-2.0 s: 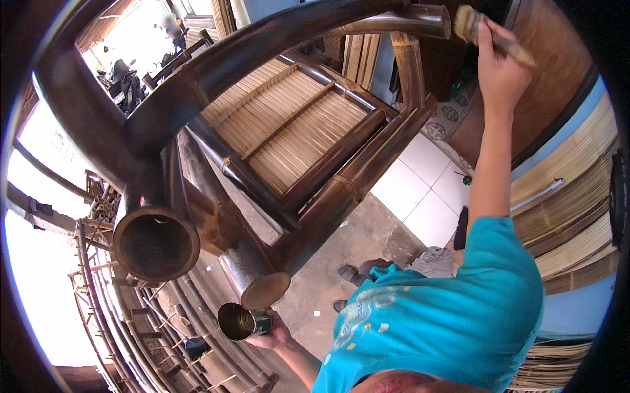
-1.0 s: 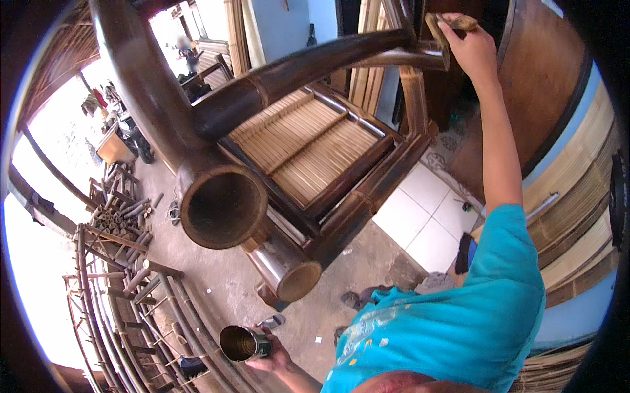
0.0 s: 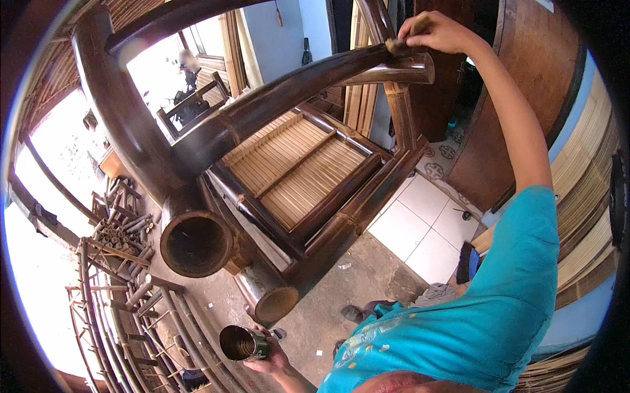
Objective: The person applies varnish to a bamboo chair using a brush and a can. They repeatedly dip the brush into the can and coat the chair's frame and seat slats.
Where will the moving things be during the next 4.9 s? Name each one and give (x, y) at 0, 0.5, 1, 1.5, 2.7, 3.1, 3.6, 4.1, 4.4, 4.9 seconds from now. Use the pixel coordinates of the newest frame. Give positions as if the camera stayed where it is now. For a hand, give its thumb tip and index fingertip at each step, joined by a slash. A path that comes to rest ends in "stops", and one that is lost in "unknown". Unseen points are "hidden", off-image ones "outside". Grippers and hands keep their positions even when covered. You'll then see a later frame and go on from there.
wooden-handled paintbrush: (408, 39) (415, 74) (426, 138) (356, 363) (149, 308) (160, 289) (188, 251) (209, 246) (220, 202) (212, 226)
green varnish can: (243, 344) (241, 358) (226, 370) (236, 359) (173, 313) (178, 291) (174, 234) (184, 206) (184, 192) (179, 186)
left hand: (239, 356)/(242, 333) (238, 367)/(239, 347) (223, 380)/(227, 357) (224, 369)/(231, 349) (154, 305)/(169, 299) (162, 280)/(178, 281) (167, 227)/(182, 233) (178, 199)/(191, 205) (178, 183)/(191, 192) (177, 174)/(187, 183)
right hand: (411, 42)/(406, 38) (414, 82)/(411, 73) (423, 135)/(426, 129) (384, 362)/(356, 359) (146, 313)/(147, 308) (156, 290)/(160, 287) (193, 254)/(195, 250) (202, 237)/(219, 246) (218, 198)/(231, 204) (224, 212)/(230, 221)

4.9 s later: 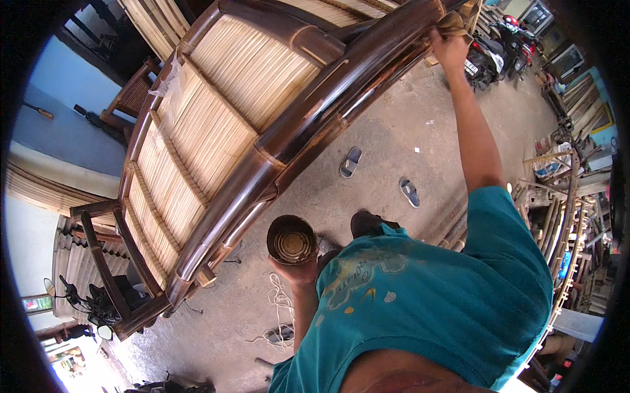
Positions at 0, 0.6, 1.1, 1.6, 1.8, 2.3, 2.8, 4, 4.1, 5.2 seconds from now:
wooden-handled paintbrush: (448, 28) (307, 166) (298, 181) (452, 32) (461, 25) (506, 17) outside outside outside outside
green varnish can: (292, 241) (274, 246) (273, 256) (277, 252) (285, 244) (306, 211) (325, 204) (318, 238) (315, 243) (290, 235)
left hand: (266, 250)/(285, 225) (253, 256)/(270, 230) (253, 267)/(268, 242) (260, 261)/(273, 234) (269, 251)/(280, 225) (294, 214)/(308, 191) (312, 207)/(324, 186) (299, 249)/(313, 220) (296, 254)/(311, 225) (267, 238)/(292, 217)
right hand: (423, 35)/(431, 29) (314, 159)/(323, 152) (295, 188)/(283, 178) (444, 42)/(441, 30) (459, 28)/(461, 21) (500, 15)/(497, 9) outside outside outside outside

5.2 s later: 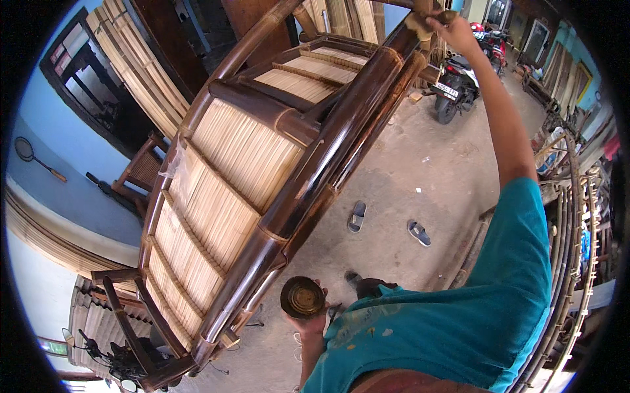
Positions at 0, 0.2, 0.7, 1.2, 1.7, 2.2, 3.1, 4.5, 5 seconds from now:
wooden-handled paintbrush: (431, 21) (410, 33) (311, 206) (328, 183) (364, 178) (353, 184) (446, 61) (450, 80) (333, 370)
green varnish can: (302, 298) (304, 301) (307, 310) (288, 336) (298, 324) (321, 301) (318, 328) (321, 319) (329, 358)
left hand: (282, 302)/(302, 281) (283, 306)/(301, 283) (284, 317)/(298, 295) (271, 339)/(286, 319) (284, 330)/(295, 308) (314, 309)/(321, 285) (311, 335)/(312, 312) (308, 330)/(316, 306) (307, 374)/(313, 351)
right hand: (430, 23)/(431, 15) (415, 25)/(419, 22) (308, 214)/(304, 205) (327, 187)/(326, 177) (365, 187)/(364, 172) (364, 202)/(361, 192) (439, 58)/(447, 62) (445, 79)/(447, 81) (336, 376)/(329, 369)

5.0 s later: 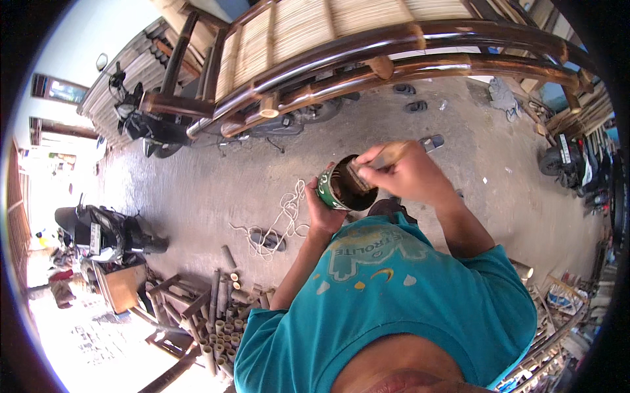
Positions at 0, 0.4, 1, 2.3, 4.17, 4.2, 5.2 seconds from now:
wooden-handled paintbrush: (369, 167) (321, 184) (327, 122) (304, 72) (257, 76) (259, 74) (314, 57)
green varnish can: (345, 184) (317, 193) (282, 152) (199, 140) (183, 173) (182, 174) (188, 154)
left hand: (313, 180)/(339, 165) (288, 197)/(306, 181) (261, 157)/(285, 142) (188, 141)/(207, 129) (169, 180)/(185, 165) (168, 180)/(185, 164) (177, 153)/(194, 140)
right hand: (365, 175)/(364, 166) (316, 194)/(316, 183) (334, 117)/(327, 113) (304, 66)/(319, 60) (246, 75)/(258, 75) (251, 69)/(263, 70) (307, 57)/(319, 52)

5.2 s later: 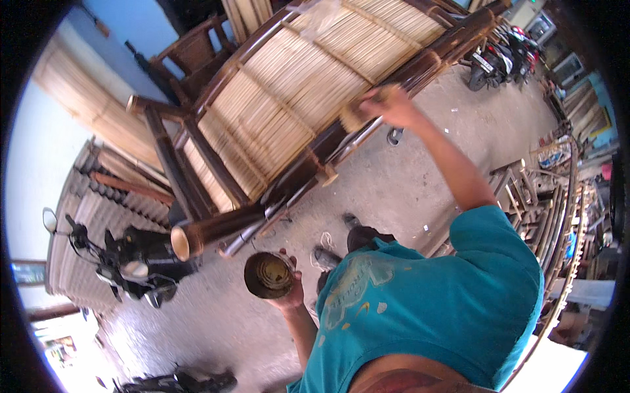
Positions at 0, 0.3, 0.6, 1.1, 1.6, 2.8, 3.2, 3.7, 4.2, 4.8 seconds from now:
wooden-handled paintbrush: (366, 106) (469, 39) (391, 107) (441, 72) (418, 113) (460, 43) outside (439, 0) outside outside
green varnish can: (270, 275) (280, 251) (297, 225) (315, 194) (361, 168) (312, 122) (316, 105) (327, 105) (333, 119) (349, 102)
left hand: (254, 283)/(264, 256) (263, 258)/(276, 231) (280, 232)/(296, 205) (300, 201)/(316, 173) (330, 173)/(341, 153) (286, 128)/(314, 111) (300, 114)/(312, 93) (322, 112)/(320, 93) (331, 122)/(326, 104) (350, 102)/(339, 89)
right hand: (363, 107)/(364, 100) (461, 39)/(465, 36) (399, 112)/(393, 103) (439, 78)/(436, 68) (419, 119)/(406, 111) (460, 40)/(460, 38) outside outside outside outside

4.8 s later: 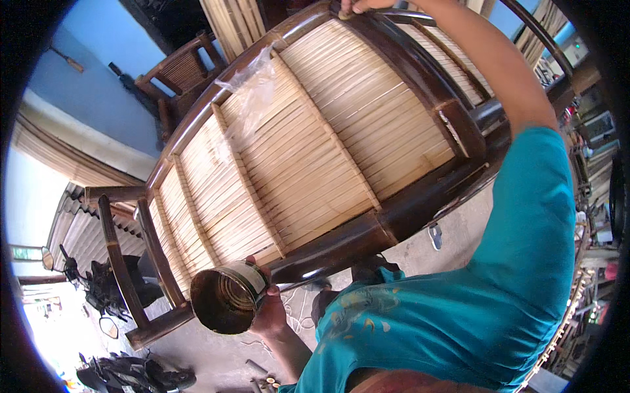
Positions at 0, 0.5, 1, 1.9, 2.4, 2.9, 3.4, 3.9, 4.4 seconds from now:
wooden-handled paintbrush: (348, 7) (508, 121) (497, 76) (487, 71) (421, 7) (441, 3) (397, 1) (451, 40) (541, 65)
green varnish can: (228, 298) (219, 262) (234, 256) (238, 242) (285, 272) (276, 272) (283, 271) (273, 290) (276, 273)
left hand: (226, 303)/(230, 266) (215, 262)/(228, 221) (231, 264)/(245, 219) (233, 251)/(248, 208) (283, 279)/(282, 233) (277, 280)/(273, 236) (284, 279)/(280, 230) (275, 297)/(275, 247) (277, 281)/(280, 231)
right hand: (358, 11)/(348, 11) (509, 142)/(497, 131) (490, 75)/(490, 73) (485, 70)/(481, 64) (416, 4)/(416, 3) (439, 5)/(441, 5) (388, 0)/outside (451, 48)/(443, 44) (550, 67)/(544, 58)

